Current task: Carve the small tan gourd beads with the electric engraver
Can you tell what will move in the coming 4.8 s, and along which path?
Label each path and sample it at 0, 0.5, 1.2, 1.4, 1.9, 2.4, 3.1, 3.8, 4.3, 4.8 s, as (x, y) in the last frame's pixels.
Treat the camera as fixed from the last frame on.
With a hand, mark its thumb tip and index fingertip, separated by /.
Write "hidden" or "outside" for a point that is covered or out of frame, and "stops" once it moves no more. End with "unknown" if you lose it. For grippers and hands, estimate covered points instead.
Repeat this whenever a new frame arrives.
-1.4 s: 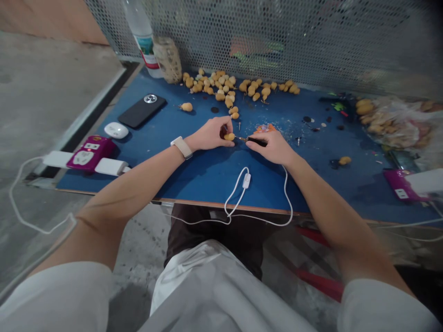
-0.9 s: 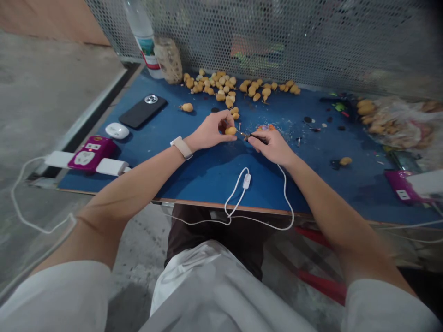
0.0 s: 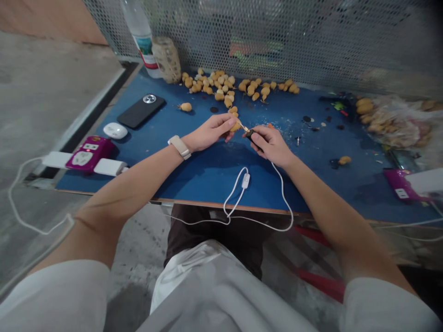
small tan gourd bead: (235, 126) (233, 123) (231, 132) stops
left hand: (237, 119)/(233, 132) (240, 124)/(235, 120) (233, 138)/(230, 131) (232, 139)/(230, 131) (231, 140)/(229, 133) stops
right hand: (249, 133)/(246, 141) (246, 134)/(251, 141) (236, 139)/(247, 149) (238, 141)/(248, 150) (239, 142)/(249, 150) (241, 143)/(252, 152) stops

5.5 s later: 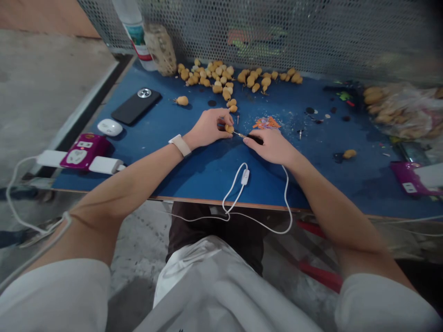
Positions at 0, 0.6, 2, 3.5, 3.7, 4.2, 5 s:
small tan gourd bead: (229, 129) (231, 125) (232, 118) (228, 130) stops
left hand: (232, 138)/(225, 128) (239, 130)/(227, 124) (238, 127)/(231, 120) (229, 139)/(226, 131) stops
right hand: (242, 139)/(252, 147) (239, 133)/(248, 141) (249, 123)/(244, 131) (241, 134)/(241, 141) (241, 135)/(241, 141) (241, 135)/(241, 141) (244, 134)/(243, 138)

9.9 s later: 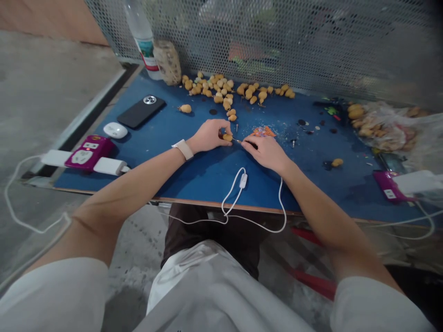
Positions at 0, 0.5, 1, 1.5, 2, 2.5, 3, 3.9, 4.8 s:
small tan gourd bead: (228, 137) (227, 138) (227, 133) (233, 123) (233, 126) (237, 122) (236, 126) stops
left hand: (228, 145)/(226, 138) (227, 145)/(226, 139) (228, 139)/(228, 133) (237, 129)/(235, 121) (239, 106)/(223, 133) (243, 116)/(236, 128) (242, 116)/(224, 134) (240, 124)/(227, 134) (242, 110)/(222, 133)
right hand: (241, 142)/(239, 147) (239, 143)/(238, 148) (240, 140)/(242, 148) (243, 130)/(243, 144) (240, 136)/(239, 146) (242, 129)/(243, 143) (239, 133)/(243, 148) stops

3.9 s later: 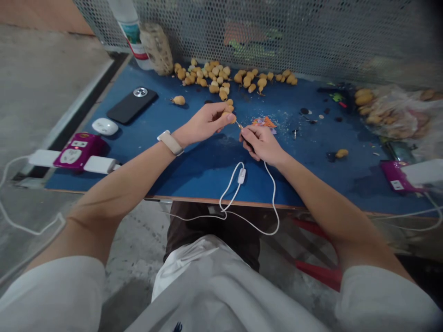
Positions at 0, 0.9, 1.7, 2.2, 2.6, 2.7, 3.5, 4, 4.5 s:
small tan gourd bead: (230, 118) (230, 118) (232, 114) (227, 123) (226, 132) stops
left hand: (236, 114)/(223, 126) (238, 98)/(218, 125) (238, 111)/(228, 118) (233, 132)/(220, 123) (226, 139)/(222, 134) (226, 138)/(222, 135) (224, 138)/(219, 132) (222, 139)/(224, 135) (223, 139)/(223, 135)
right hand: (235, 126)/(241, 143) (235, 127)/(242, 144) (242, 122)/(243, 140) (237, 130)/(244, 140) (238, 138)/(242, 144) (240, 138)/(242, 144) (240, 136)/(240, 144) (234, 136)/(243, 146) (240, 138)/(239, 145)

